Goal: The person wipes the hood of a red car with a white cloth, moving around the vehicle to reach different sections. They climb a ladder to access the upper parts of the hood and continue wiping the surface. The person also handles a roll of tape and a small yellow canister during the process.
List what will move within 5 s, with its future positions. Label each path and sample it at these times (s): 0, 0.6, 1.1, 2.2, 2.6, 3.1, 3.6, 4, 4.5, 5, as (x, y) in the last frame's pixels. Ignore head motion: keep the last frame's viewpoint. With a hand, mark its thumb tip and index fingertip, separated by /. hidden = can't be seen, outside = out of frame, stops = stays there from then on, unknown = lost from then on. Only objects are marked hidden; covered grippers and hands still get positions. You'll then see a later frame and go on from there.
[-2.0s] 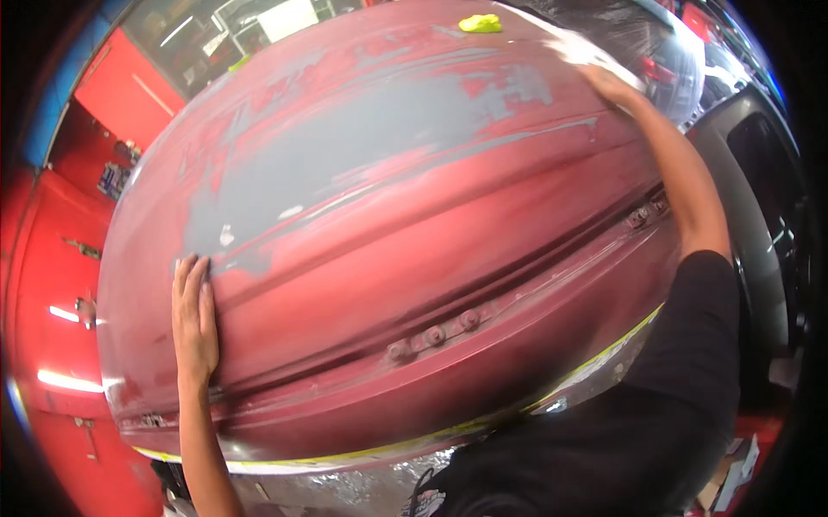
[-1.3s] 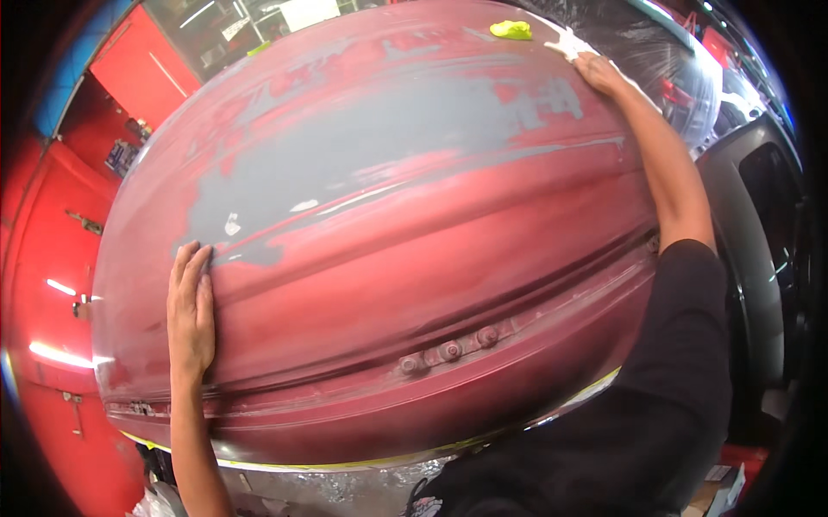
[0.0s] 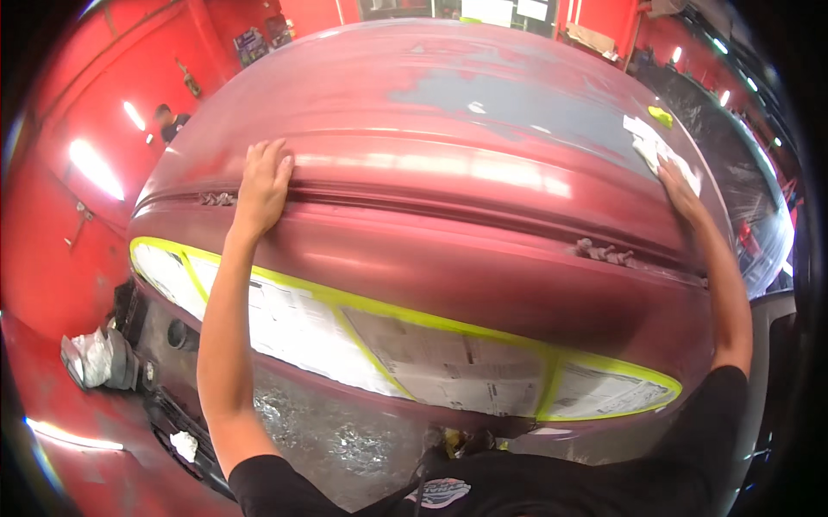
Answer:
white cloth: (657, 150) (306, 109) (742, 250) (586, 191) (653, 198) (725, 269) (712, 297) (725, 310) (601, 290) (489, 256)
left hand: (295, 152)/(291, 134) (281, 162)/(287, 145) (293, 158)/(290, 133) (257, 148)/(246, 128) (347, 132)/(337, 114) (474, 181)/(466, 165) (468, 174)/(457, 166) (456, 173)/(446, 166) (560, 251)/(565, 228) (483, 266)/(475, 231)
right hand: (658, 169)/(658, 154) (302, 128)/(300, 119) (736, 233)/(732, 233) (585, 214)/(569, 191) (628, 220)/(617, 211) (724, 248)/(724, 239) (701, 315)/(707, 295) (719, 308)/(727, 295) (542, 320)/(565, 278) (573, 424)/(566, 413)

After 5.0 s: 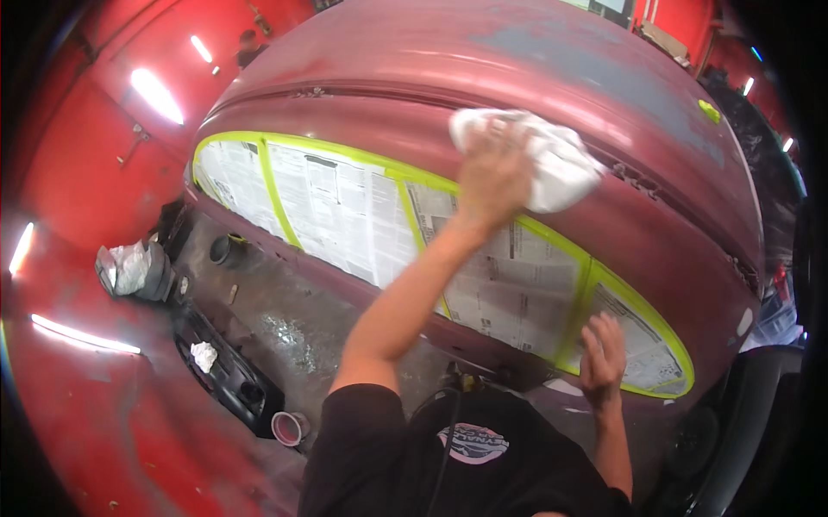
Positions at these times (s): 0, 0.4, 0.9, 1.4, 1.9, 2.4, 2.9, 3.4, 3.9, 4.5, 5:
white cloth: (533, 158) (344, 107) (379, 110) (377, 113) (562, 156) (341, 56) (675, 119) (323, 52) (431, 60) (484, 76) (409, 57)
left hand: (528, 165)/(523, 136) (355, 113)/(355, 108) (397, 119)/(395, 112) (377, 122)/(370, 104) (548, 157)/(558, 133) (338, 52)/(334, 54) (669, 127)/(667, 124) (342, 57)/(335, 58) (418, 69)/(415, 65) (485, 83)/(483, 70) (423, 65)/(417, 67)
right hand: (592, 348)/(588, 331) (564, 382)/(561, 368) (572, 369)/(568, 356) (566, 363)/(561, 350) (592, 276)/(584, 257) (651, 212)/(658, 185) (641, 215)/(648, 192) (653, 212)/(655, 193) (663, 216)/(662, 196) unknown

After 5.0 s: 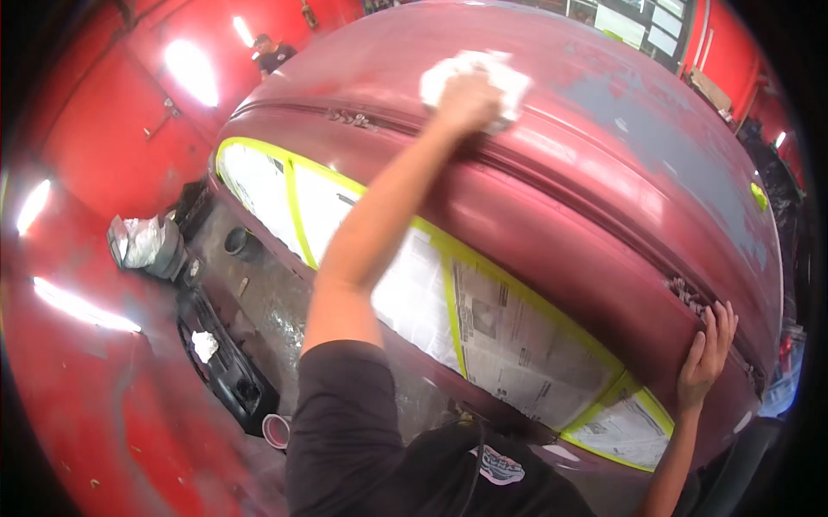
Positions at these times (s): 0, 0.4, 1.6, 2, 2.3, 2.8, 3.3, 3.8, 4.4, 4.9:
white cloth: (476, 88) (681, 241) (312, 202) (325, 193) (322, 218) (402, 355) (646, 276) (568, 374) (496, 435) (425, 476)
left hand: (491, 100)/(482, 101) (674, 216)/(677, 209) (300, 187)/(283, 166) (303, 180)/(285, 156) (300, 208)/(293, 192) (378, 335)/(396, 327) (640, 313)/(664, 288) unknown
right hand: (707, 333)/(712, 308) (708, 317)/(714, 294) (709, 321)/(714, 297) (710, 322)/(714, 299) (712, 322)/(717, 299) (701, 322)/(708, 300) (601, 471)/(610, 460) (541, 488)/(546, 485) (492, 493)/(506, 491) (484, 487)/(487, 486)

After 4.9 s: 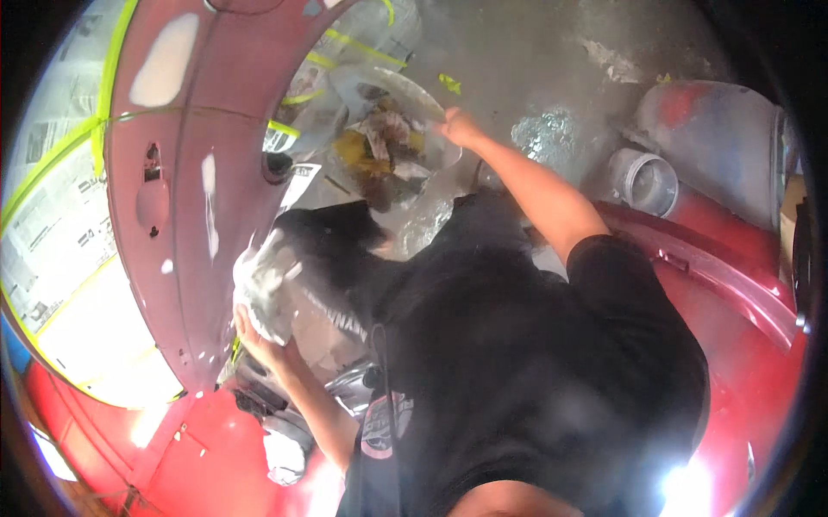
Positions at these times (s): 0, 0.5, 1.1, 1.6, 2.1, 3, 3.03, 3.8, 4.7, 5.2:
white cloth: (268, 287) (394, 270) (393, 288) (395, 243) (589, 18) hidden hidden hidden hidden hidden
round stool covered with paper scraps: (386, 137) (384, 132) (375, 163) (349, 156) (349, 156) hidden hidden hidden hidden hidden
left hand: (243, 304)/(243, 284) (371, 269)/(380, 261) (378, 291)/(383, 284) (360, 236)/(383, 228) outside unknown
right hand: (434, 128)/(443, 121) (443, 124)/(452, 117) (448, 165)/(450, 165) (443, 193)/(444, 169) (621, 18)/(589, 16) unknown

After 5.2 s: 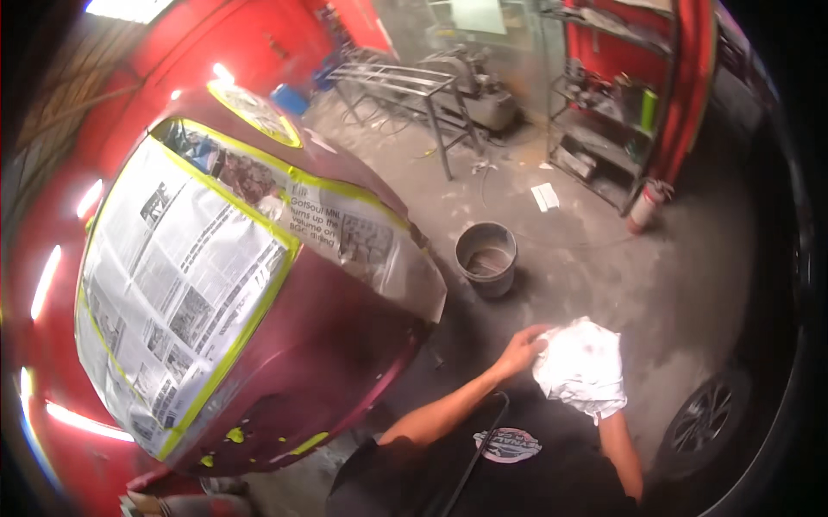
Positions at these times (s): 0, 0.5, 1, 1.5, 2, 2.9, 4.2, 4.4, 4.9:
white cloth: (581, 367) (610, 187) (546, 90) (484, 59) (467, 59) (453, 58) (384, 60) (379, 61) (368, 70)
long metal frame bench: (395, 93) (395, 93) (395, 93) (395, 93) (395, 93) (373, 106) (361, 81) stops
left hand: (545, 346)/(549, 332) (564, 182)/(573, 189) (508, 215)/(512, 220) (456, 146)/(462, 151) (447, 102)/(450, 111) (387, 143)/(391, 149) (367, 114)/(363, 117) (351, 104)/(349, 107) (348, 104)/(354, 109)
right hand: (590, 327)/(576, 327) (600, 161)/(592, 164) (538, 79)/(531, 82) (480, 53)/(475, 59) (461, 55)/(458, 61) (450, 62)/(446, 61) (379, 64)/(378, 64) (375, 66)/(374, 66) (364, 73)/(364, 76)

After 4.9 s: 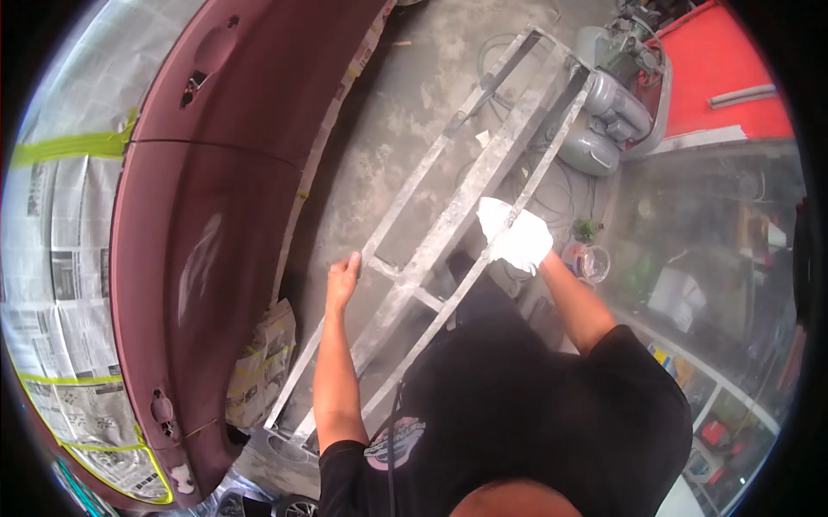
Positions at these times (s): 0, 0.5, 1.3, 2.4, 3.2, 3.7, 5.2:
white cloth: (516, 235) (478, 227) (427, 188) (417, 229) (399, 282) (312, 323) hidden
long metal frame bench: (409, 282) (365, 284) (311, 274) (295, 287) (286, 331) stops
left hand: (355, 255)/(355, 269) (319, 259)/(324, 268) (270, 276)/(273, 276) (292, 372)/(302, 378) (429, 352)/(427, 353) (384, 421)/(371, 420) unknown
right hand: (502, 228)/(494, 225) (473, 200)/(473, 210) (417, 166)/(415, 176) (404, 218)/(401, 232) (380, 269)/(380, 282) (283, 319)/(274, 323) unknown

